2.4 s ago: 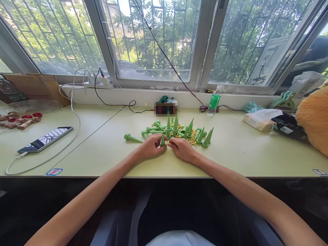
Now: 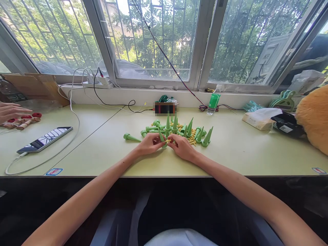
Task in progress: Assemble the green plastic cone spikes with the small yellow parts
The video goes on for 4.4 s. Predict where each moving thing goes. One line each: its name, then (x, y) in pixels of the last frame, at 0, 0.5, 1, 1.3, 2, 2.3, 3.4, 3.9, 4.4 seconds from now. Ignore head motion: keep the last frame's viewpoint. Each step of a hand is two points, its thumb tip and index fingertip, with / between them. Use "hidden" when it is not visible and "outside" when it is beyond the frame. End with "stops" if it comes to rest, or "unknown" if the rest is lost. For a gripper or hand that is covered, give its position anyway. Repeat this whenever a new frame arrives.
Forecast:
right hand: (168, 144)/(167, 141) (168, 144)/(166, 141) (168, 143)/(170, 148) (168, 142)/(171, 147) (169, 140)/(174, 148) (169, 140)/(170, 144) (169, 143)/(171, 149) (168, 142)/(170, 147) (169, 143)/(167, 141)

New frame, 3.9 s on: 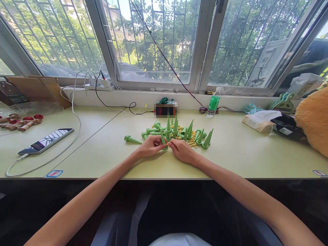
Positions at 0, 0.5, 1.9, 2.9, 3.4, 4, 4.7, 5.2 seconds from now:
right hand: (169, 144)/(170, 149) (169, 145)/(168, 143) (169, 144)/(171, 148) (168, 145)/(170, 150) (169, 146)/(170, 150) (170, 143)/(168, 145) stops

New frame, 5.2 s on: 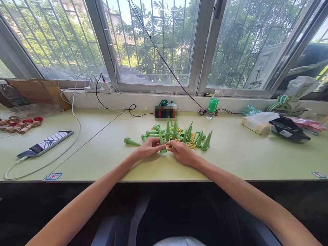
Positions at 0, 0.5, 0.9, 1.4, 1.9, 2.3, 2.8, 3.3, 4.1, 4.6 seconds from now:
right hand: (168, 148)/(166, 147) (168, 146)/(172, 152) (169, 144)/(173, 150) (169, 144)/(171, 149) (169, 149)/(166, 145) (169, 148)/(167, 146) (169, 147)/(170, 151) (168, 146)/(166, 145) (169, 146)/(172, 152) (170, 146)/(174, 153)

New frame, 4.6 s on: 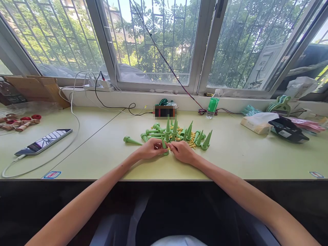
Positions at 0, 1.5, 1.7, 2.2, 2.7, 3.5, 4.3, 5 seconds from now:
left hand: (169, 151)/(168, 151) (168, 150)/(166, 150) (168, 150)/(166, 151) (168, 150)/(165, 151) (168, 150)/(165, 151) (166, 142)/(163, 148) (169, 151)/(166, 151) (168, 151)/(167, 151)
right hand: (169, 145)/(173, 152) (168, 148)/(167, 149) (168, 148)/(167, 149) (169, 147)/(168, 151) (169, 147)/(170, 152) (168, 146)/(166, 143) (168, 146)/(170, 150) (168, 145)/(172, 152)

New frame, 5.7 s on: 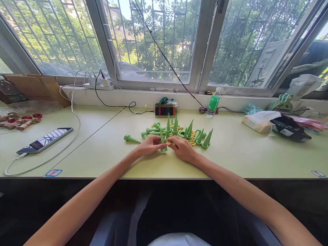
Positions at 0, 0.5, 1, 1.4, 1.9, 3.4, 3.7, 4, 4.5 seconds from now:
right hand: (169, 145)/(166, 142) (169, 146)/(168, 147) (170, 146)/(171, 151) (168, 144)/(167, 142) (169, 144)/(167, 142) (169, 146)/(167, 144) (169, 146)/(169, 147) stops

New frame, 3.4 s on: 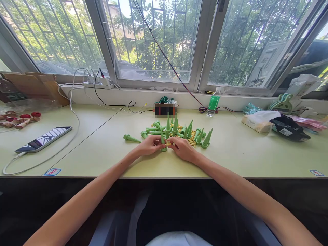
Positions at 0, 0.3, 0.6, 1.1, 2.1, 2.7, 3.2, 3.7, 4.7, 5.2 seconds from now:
left hand: (167, 146)/(166, 147) (167, 148)/(166, 148) (167, 148)/(165, 149) (168, 146)/(166, 146) (169, 151)/(166, 150) (168, 145)/(166, 146) (168, 145)/(165, 147) (168, 149)/(165, 149) (167, 139)/(165, 144) (165, 142)/(164, 145)
right hand: (169, 146)/(167, 143) (169, 146)/(169, 147) (169, 146)/(169, 149) (169, 143)/(170, 147) (168, 145)/(172, 152) (169, 144)/(167, 140) (168, 145)/(166, 143) (168, 146)/(168, 149) (168, 143)/(167, 140) (169, 142)/(167, 140)

